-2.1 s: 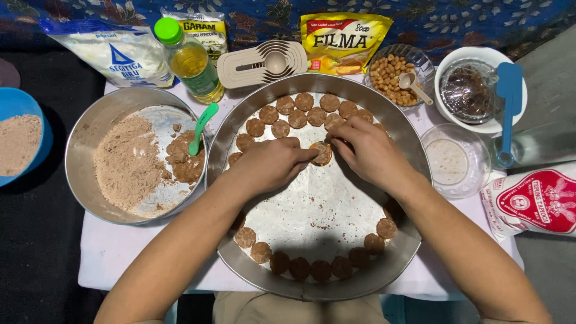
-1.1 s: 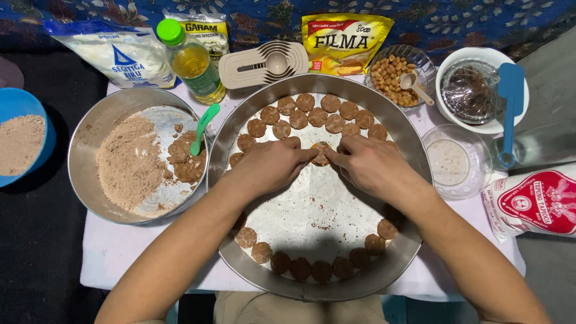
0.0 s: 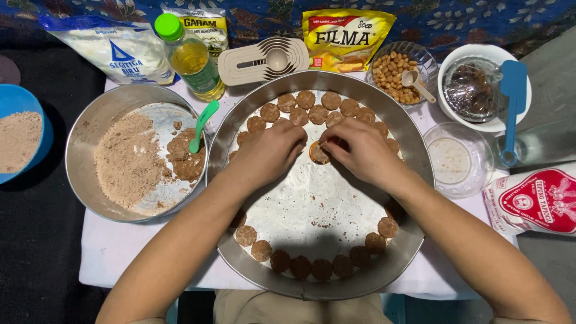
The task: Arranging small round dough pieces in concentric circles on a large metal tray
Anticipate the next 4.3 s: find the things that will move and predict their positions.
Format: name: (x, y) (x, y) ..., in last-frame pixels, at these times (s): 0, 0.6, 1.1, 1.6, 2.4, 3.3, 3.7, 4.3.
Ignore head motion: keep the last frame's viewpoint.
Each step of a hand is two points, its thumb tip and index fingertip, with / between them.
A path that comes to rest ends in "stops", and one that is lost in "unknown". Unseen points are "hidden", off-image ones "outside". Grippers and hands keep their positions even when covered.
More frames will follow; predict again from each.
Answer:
left hand: (300, 148)/(305, 138) (304, 154)/(309, 149) (303, 159)/(314, 147) (302, 158)/(314, 149) (299, 162)/(311, 157) (316, 164)/(317, 149) (313, 168)/(317, 149) (326, 193)/(329, 147)
right hand: (325, 145)/(321, 136) (331, 151)/(321, 143) (333, 165)/(321, 153) (334, 170)/(322, 156) (339, 156)/(323, 148) (345, 157)/(332, 144) (340, 164)/(327, 153) (350, 151)/(336, 139)

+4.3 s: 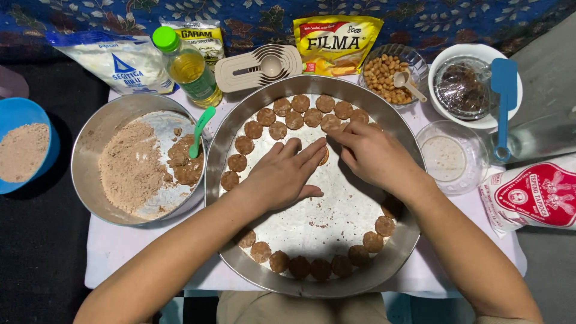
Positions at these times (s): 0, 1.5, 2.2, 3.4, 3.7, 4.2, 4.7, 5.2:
left hand: (322, 193)/(324, 149) (309, 167)/(307, 136) (314, 190)/(314, 148) (316, 202)/(316, 156) (318, 206)/(317, 155) (318, 204)/(316, 156) (312, 197)/(316, 156) (315, 200)/(317, 155)
right hand: (344, 151)/(331, 140) (348, 182)/(333, 143) (343, 175)/(328, 147) (345, 185)/(324, 160) (347, 181)/(324, 159) (345, 184)/(325, 167) (344, 181)/(322, 167) (345, 181)/(324, 162)

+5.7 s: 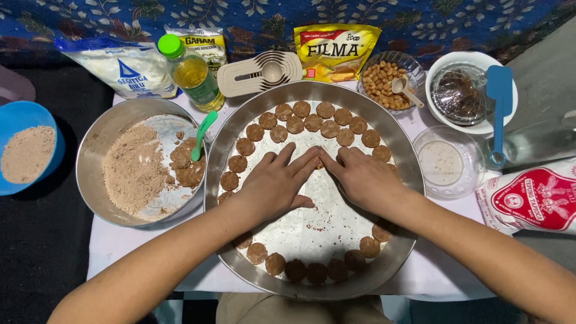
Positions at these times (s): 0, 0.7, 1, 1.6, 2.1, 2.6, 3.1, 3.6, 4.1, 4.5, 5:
left hand: (316, 205)/(317, 158) (314, 211)/(316, 168) (313, 211)/(316, 169) (313, 211)/(314, 170) (314, 212)/(316, 168) (317, 205)/(315, 159) (317, 203)/(316, 159) (309, 194)/(318, 154) (316, 203)/(318, 154) (310, 194)/(316, 156) (319, 206)/(315, 159)
right hand: (344, 178)/(323, 155) (339, 175)/(319, 153) (338, 172)/(317, 150) (338, 168)/(317, 150) (343, 170)/(322, 144) (341, 187)/(323, 157) (342, 185)/(323, 155) (342, 191)/(323, 168) stops

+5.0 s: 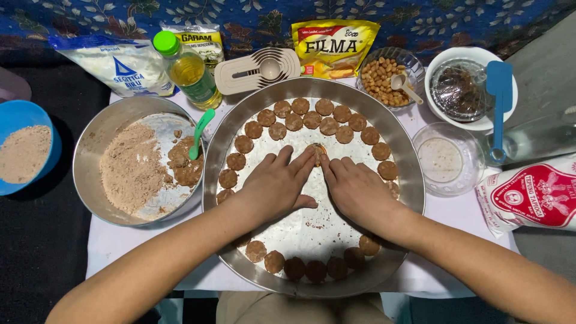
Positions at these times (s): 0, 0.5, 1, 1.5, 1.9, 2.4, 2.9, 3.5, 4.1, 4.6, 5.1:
left hand: (317, 203)/(314, 156) (309, 204)/(312, 162) (312, 197)/(313, 157) (303, 182)/(307, 153) (295, 185)/(304, 168) (307, 188)/(306, 155) (306, 191)/(306, 154) (311, 196)/(312, 157) stops
right hand: (338, 186)/(324, 166) (340, 186)/(326, 160) (338, 176)/(321, 151) (340, 178)/(322, 153) (342, 175)/(316, 155) (344, 174)/(325, 144) (338, 174)/(323, 151) (315, 170)/(318, 142) (319, 170)/(311, 142) (315, 168)/(306, 143) (315, 168)/(303, 148)

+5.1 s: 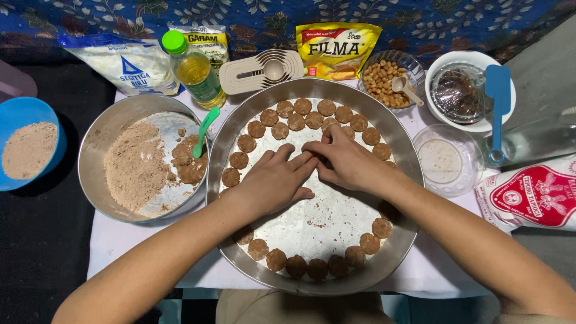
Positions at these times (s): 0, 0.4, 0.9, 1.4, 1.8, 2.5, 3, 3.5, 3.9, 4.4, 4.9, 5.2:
left hand: (312, 192)/(315, 159) (310, 197)/(315, 158) (312, 198)/(315, 159) (310, 196)/(314, 159) (299, 162)/(304, 147) (299, 167)/(302, 155) (299, 166)/(302, 153) (299, 167)/(299, 159) (299, 165)/(301, 154) (308, 165)/(311, 145) stops
right hand: (317, 168)/(306, 149) (335, 174)/(319, 147) (339, 180)/(319, 151) (340, 169)/(323, 140) (330, 170)/(326, 143) (323, 167)/(322, 143) stops

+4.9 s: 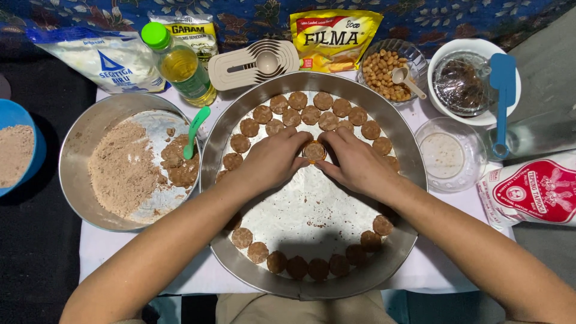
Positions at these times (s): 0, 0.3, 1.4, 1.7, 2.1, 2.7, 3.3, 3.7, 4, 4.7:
small orange ring cutter: (314, 152) (313, 153) (314, 151) (313, 152) (313, 151) (313, 152) (332, 146) (348, 141) (342, 151) (355, 151)
left hand: (307, 162)/(308, 139) (306, 162)/(309, 138) (306, 163)/(310, 137) (306, 162)/(310, 137) (305, 162)/(309, 138) (308, 159)/(306, 143) (331, 143)/(326, 152) (325, 144)/(331, 161) (332, 151)/(329, 163) (348, 157)/(348, 165)
right hand: (320, 164)/(320, 138) (320, 165)/(319, 138) (320, 163)/(320, 136) (321, 163)/(321, 137) (321, 164)/(321, 137) (322, 157)/(323, 148) (334, 144)/(325, 134) (353, 149)/(348, 144) (343, 152)/(335, 140) (356, 152)/(344, 139)

